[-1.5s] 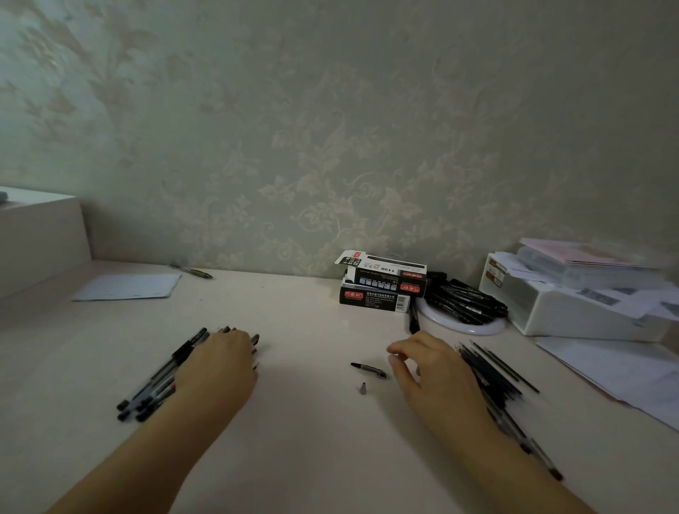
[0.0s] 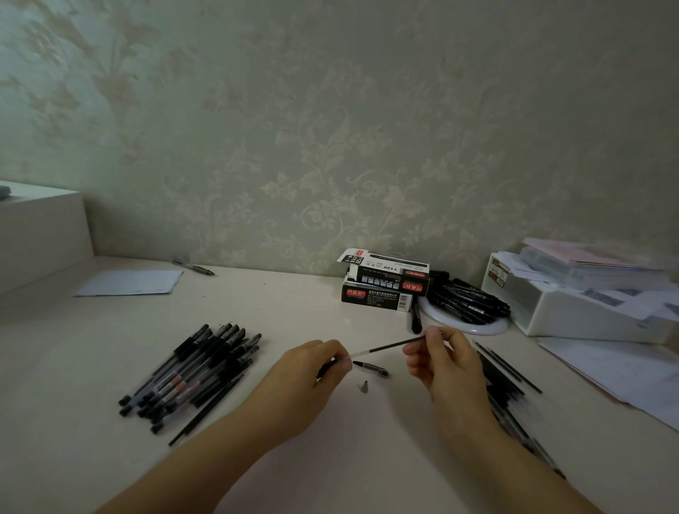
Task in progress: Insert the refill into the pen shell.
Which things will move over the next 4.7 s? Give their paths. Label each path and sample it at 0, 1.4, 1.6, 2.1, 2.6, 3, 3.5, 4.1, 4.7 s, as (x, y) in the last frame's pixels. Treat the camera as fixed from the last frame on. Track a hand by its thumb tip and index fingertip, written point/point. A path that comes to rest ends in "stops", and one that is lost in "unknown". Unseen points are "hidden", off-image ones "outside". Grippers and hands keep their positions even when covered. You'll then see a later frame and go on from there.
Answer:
clear pen shell with black grip: (321, 371) (329, 378) (328, 377) (337, 374) (334, 376) (330, 371) (315, 368) (318, 373) (326, 372)
small metal pen tip: (364, 387) (360, 368) (358, 367) (363, 370) (364, 371) (361, 368) (349, 363) (356, 369) hidden
left hand: (349, 357)/(350, 367) (353, 370)/(364, 373) (354, 367)/(362, 372) (356, 372)/(365, 372) (358, 376)/(363, 374) (355, 373)/(360, 369) (339, 363)/(347, 359) (344, 370)/(342, 359) (351, 371)/(348, 373)
right hand: (430, 328)/(417, 337) (366, 370)/(362, 363) (363, 373)/(359, 364) (363, 359)/(363, 387) (365, 358)/(365, 390) (362, 365)/(362, 383) (362, 374)/(359, 367) (362, 373)/(354, 371) (358, 377)/(349, 373)

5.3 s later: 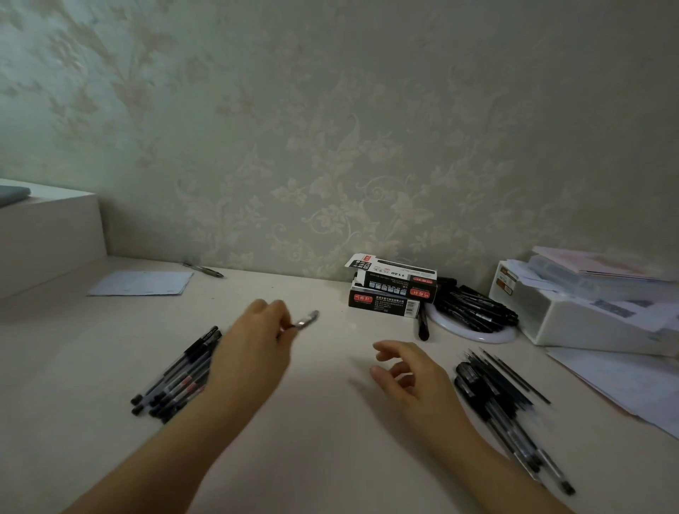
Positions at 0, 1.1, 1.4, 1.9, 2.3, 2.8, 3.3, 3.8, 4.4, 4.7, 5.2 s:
clear pen shell with black grip: (289, 327) (219, 350) stops
pen cap with black clip: (307, 320) (244, 330) stops
clear pen shell with black grip: (501, 426) (460, 422) (449, 421) (341, 383) (332, 378) (330, 369) (340, 375) (341, 374) (342, 374) (344, 377) (336, 370)
pen cap with black clip: (464, 388) (424, 370) (413, 365) (368, 371) (373, 365) (367, 377) hidden hidden (370, 380) stops
small metal pen tip: hidden hidden hidden hidden hidden (352, 362) (367, 375) (368, 374) (366, 374) (372, 372) (370, 383)
left hand: (296, 322)/(288, 323) (338, 361)/(334, 362) (356, 373)/(350, 382) (362, 373)/(358, 387) (371, 366)/(323, 388) (341, 363)/(337, 362) (363, 370)/(364, 371) (361, 369)/(363, 370) (360, 369)/(366, 373) (360, 370)/(370, 363) (346, 364)/(366, 356)
right hand: (373, 367)/(371, 346) (448, 371)/(460, 388) (413, 354)/(410, 371) (367, 365)/(364, 371) (375, 361)/(375, 370) (372, 380)/(375, 380) (368, 370)/(364, 381) (370, 368)/(366, 375) (369, 369)/(369, 358) (375, 369)/(372, 369) (362, 393)/(357, 395)

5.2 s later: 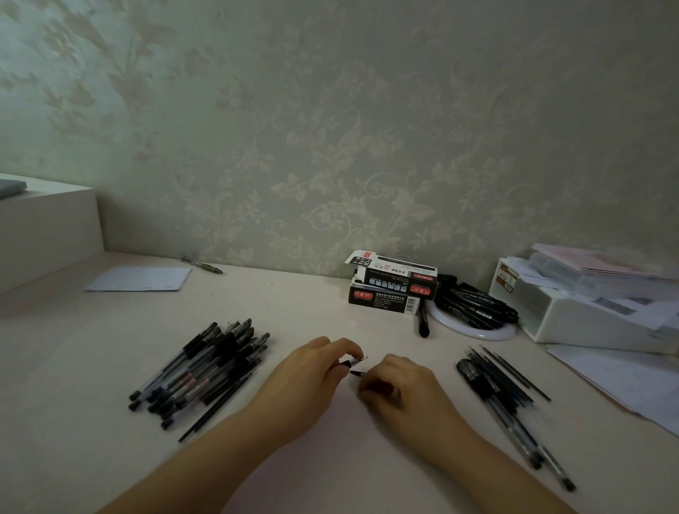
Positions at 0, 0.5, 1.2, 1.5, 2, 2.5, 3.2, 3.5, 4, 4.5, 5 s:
clear pen shell with black grip: (337, 367) (345, 366) (333, 367) (326, 365) (298, 360) (273, 354) (352, 354) (346, 375) (317, 362) (310, 399) (290, 356)
black pen refill: hidden (373, 358) (475, 352) (474, 351) hidden hidden hidden hidden hidden hidden hidden
black pen refill: hidden hidden hidden hidden hidden hidden (373, 354) (389, 356) (408, 347) stops
black pen refill: hidden hidden hidden hidden hidden hidden (254, 392) (251, 408) (295, 461) (289, 450) (274, 424)
left hand: (346, 361)/(367, 352) (364, 362)/(393, 340) (348, 361)/(361, 342) (342, 359)/(350, 343) (250, 363)/(244, 352) (262, 351)/(263, 350) (376, 351)/(370, 353) (385, 394)/(362, 367) (362, 394)/(333, 367) (339, 437)/(317, 421) (308, 357)/(296, 354)
right hand: (362, 389)/(357, 391) (376, 354)/(366, 354) (483, 355)/(481, 364) (480, 349)/(478, 351) (405, 356)/(401, 353) (398, 360)/(393, 353) (382, 353)/(364, 360) (416, 336)/(403, 343) (445, 331)/(431, 339) stops

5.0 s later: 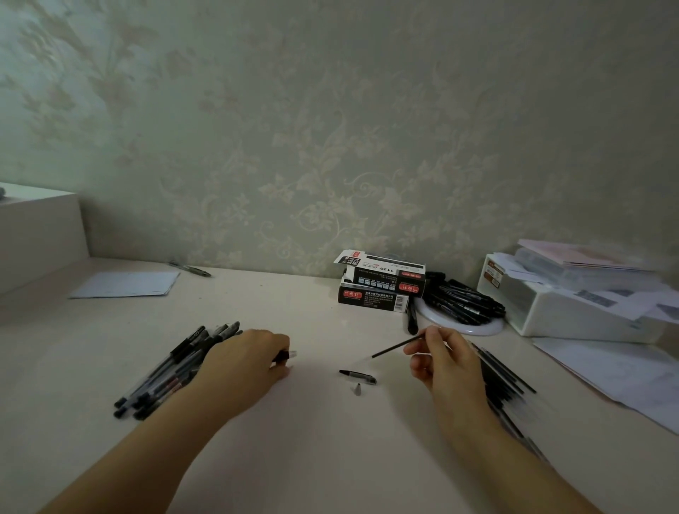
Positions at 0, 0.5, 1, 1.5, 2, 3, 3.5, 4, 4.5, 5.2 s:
clear pen shell with black grip: (278, 357) (318, 365) (315, 366) (317, 375) (322, 377) (331, 377) (331, 377) stops
small metal pen tip: (358, 390) (358, 390) (358, 390) (356, 390) (370, 360) (358, 372) stops
black pen refill: (395, 347) (382, 342) (379, 343) (345, 360) (354, 367) hidden hidden hidden hidden hidden
black pen refill: (260, 429) (234, 393) stops
left hand: (297, 358)/(284, 356) (344, 356)/(341, 363) (344, 355)/(343, 364) (348, 367)/(346, 374) (350, 368)/(355, 370) (355, 374)/(364, 370) (355, 377)/(364, 374) (352, 376)/(356, 374) (354, 377)/(356, 379) (357, 375)/(359, 371)
right hand: (428, 330)/(415, 337) (420, 330)/(406, 334) (416, 332)/(403, 340) (352, 382)/(352, 375) (373, 359)/(372, 354) (359, 359)/(362, 389) (358, 360)/(361, 390) (355, 365)/(355, 380) (356, 368)/(358, 389) (357, 365)/(357, 387)

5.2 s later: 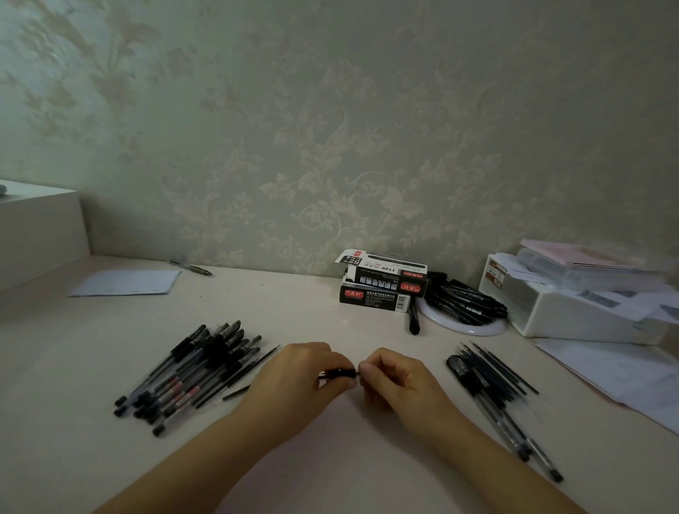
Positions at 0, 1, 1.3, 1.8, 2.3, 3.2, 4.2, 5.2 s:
clear pen shell with black grip: (328, 374) (316, 372) (320, 376) (327, 373) (329, 373) (173, 344) hidden (174, 353)
pen cap with black clip: hidden (356, 367) (364, 374) (359, 376) (357, 377) hidden hidden (211, 325)
clear pen shell with black grip: (491, 412) (491, 412) (491, 412) (491, 412) (491, 412) (491, 412) hidden (335, 378)
pen cap with black clip: (459, 367) (459, 367) (459, 367) (459, 367) (459, 367) (459, 367) (446, 365) (359, 377)
left hand: (359, 375)/(361, 370) (336, 367)/(342, 368) (347, 373)/(342, 369) (351, 370)/(344, 372) (349, 370)/(342, 372) (188, 326)/(197, 324) (249, 311)/(247, 305) (352, 371)/(351, 372)
right hand: (359, 364)/(359, 387) (369, 370)/(362, 369) (361, 376)/(353, 374) (361, 378)/(354, 374) (357, 377)/(350, 373) (363, 370)/(355, 366) (439, 356)/(443, 362) (360, 372)/(360, 369)

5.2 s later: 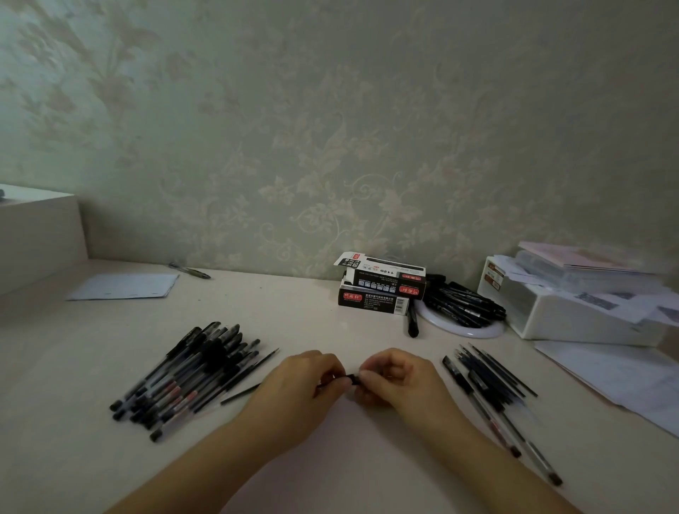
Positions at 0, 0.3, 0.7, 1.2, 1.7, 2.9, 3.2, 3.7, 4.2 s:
clear pen shell with black grip: (333, 382) (333, 395) (343, 389) (336, 389) (329, 367) (339, 374) stops
small metal pen tip: hidden hidden hidden hidden (347, 360) (357, 373) stops
left hand: (350, 375)/(349, 375) (356, 388)/(348, 399) (359, 392)/(342, 393) (362, 388)/(343, 385) (339, 366)/(331, 373) (352, 372)/(353, 377) stops

